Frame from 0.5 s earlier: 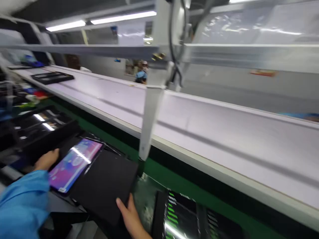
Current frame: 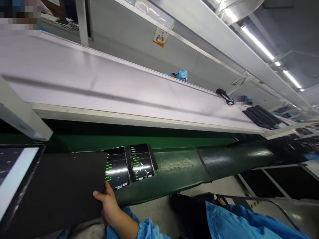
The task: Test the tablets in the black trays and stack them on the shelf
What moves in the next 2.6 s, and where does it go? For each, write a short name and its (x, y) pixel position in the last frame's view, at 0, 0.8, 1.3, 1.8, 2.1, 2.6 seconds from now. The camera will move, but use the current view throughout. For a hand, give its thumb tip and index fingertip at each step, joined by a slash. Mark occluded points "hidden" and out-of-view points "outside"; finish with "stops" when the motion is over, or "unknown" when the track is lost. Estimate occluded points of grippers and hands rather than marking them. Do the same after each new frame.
black tray with one lit tablet: (42, 189) (132, 184) (129, 181) (130, 182) (130, 187) (171, 190)
right hand: (95, 196)/(98, 180) (167, 180)/(165, 178) (163, 176)/(161, 174) (163, 176)/(161, 175) (167, 184)/(165, 182) (204, 189)/(201, 191)

